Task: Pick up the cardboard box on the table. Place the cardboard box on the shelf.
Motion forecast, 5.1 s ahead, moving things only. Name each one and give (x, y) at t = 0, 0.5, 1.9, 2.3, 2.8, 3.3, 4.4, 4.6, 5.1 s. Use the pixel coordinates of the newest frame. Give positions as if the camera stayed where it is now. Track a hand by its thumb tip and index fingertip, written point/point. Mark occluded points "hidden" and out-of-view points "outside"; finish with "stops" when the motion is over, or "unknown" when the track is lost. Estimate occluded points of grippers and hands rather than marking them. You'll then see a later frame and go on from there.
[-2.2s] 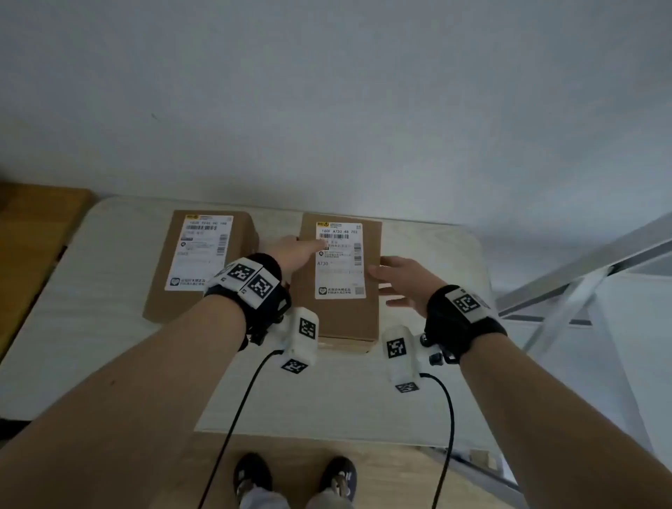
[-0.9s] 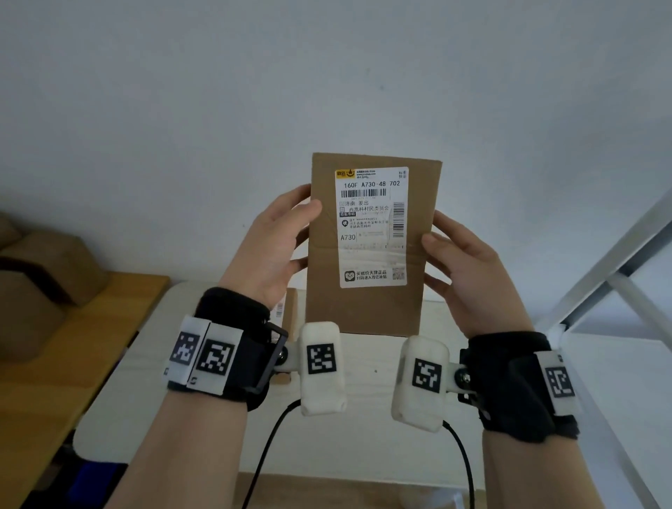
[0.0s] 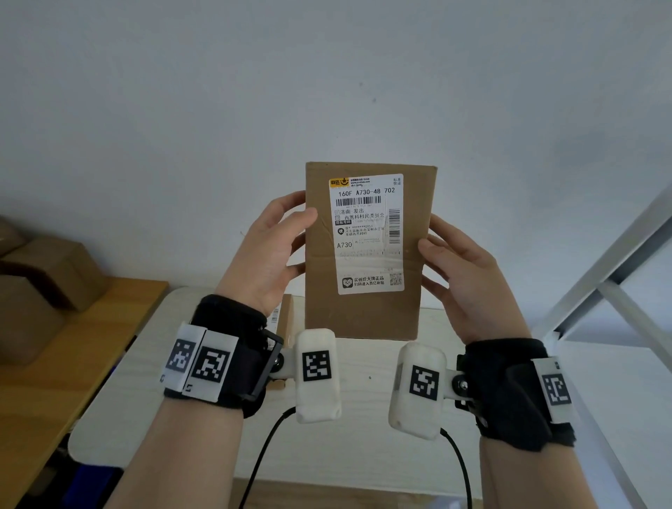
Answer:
brown cardboard box with shipping label: (368, 250) (371, 284) hidden hidden hidden hidden hidden hidden hidden
left hand: (315, 212)/(321, 194) (335, 259)/(328, 234) unknown
right hand: (421, 245)/(416, 211) (411, 280)/(403, 253) unknown

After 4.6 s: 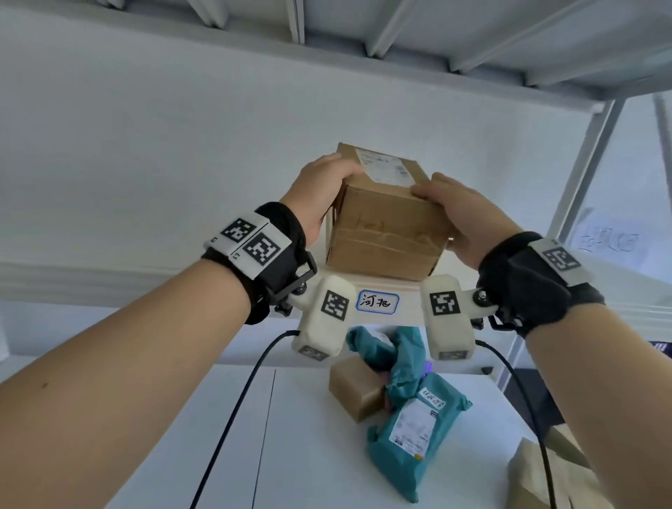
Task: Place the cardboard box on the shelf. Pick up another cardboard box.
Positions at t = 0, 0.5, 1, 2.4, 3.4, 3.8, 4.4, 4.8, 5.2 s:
brown cardboard box with shipping label: (385, 213) (379, 225) (379, 226) hidden hidden hidden hidden hidden hidden
left hand: (365, 169)/(340, 168) (360, 186)/(357, 190) (357, 185)/(355, 201) outside outside outside outside outside outside
right hand: (406, 186)/(415, 185) (399, 187)/(399, 194) (404, 190)/(405, 201) outside outside outside outside outside outside

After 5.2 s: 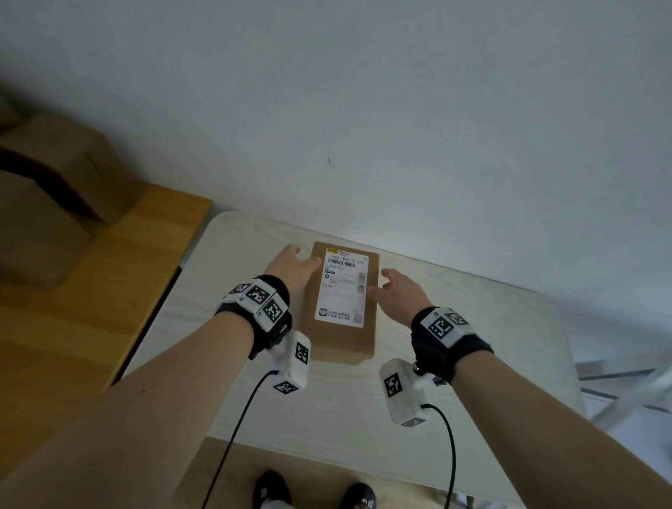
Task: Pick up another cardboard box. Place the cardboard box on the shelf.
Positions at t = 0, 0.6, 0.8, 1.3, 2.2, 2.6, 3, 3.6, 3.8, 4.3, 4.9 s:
brown cardboard box with shipping label: (340, 300) (341, 299) (350, 295) (492, 233) outside outside outside outside outside hidden hidden
left hand: (319, 258)/(299, 246) (331, 260)/(326, 267) (337, 252)/(337, 258) (458, 143)/(474, 159) outside/(633, 47) outside/(636, 49) outside/(624, 53) outside outside unknown
right hand: (370, 285)/(383, 268) (368, 277)/(364, 284) (382, 271)/(377, 270) (556, 203)/(539, 180) outside outside outside outside outside unknown

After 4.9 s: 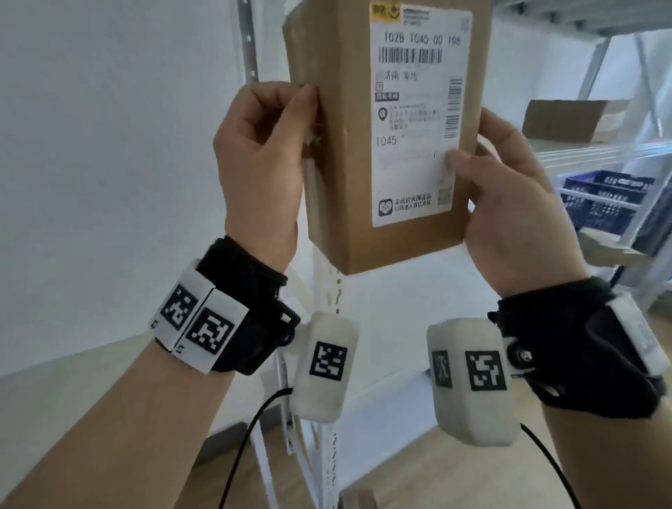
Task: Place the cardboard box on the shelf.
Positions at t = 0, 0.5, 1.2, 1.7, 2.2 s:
brown cardboard box with shipping label: (391, 128) (530, 53) (513, 67) (475, 118) (457, 126)
left hand: (310, 100)/(310, 110) (471, 63)/(464, 27) (514, 42)/(505, 24) (472, 86)/(476, 94) (450, 89)/(445, 103)
right hand: (454, 162)/(450, 114) (566, 97)/(572, 33) (539, 69)/(533, 36) (491, 91)/(474, 84) (473, 91)/(467, 97)

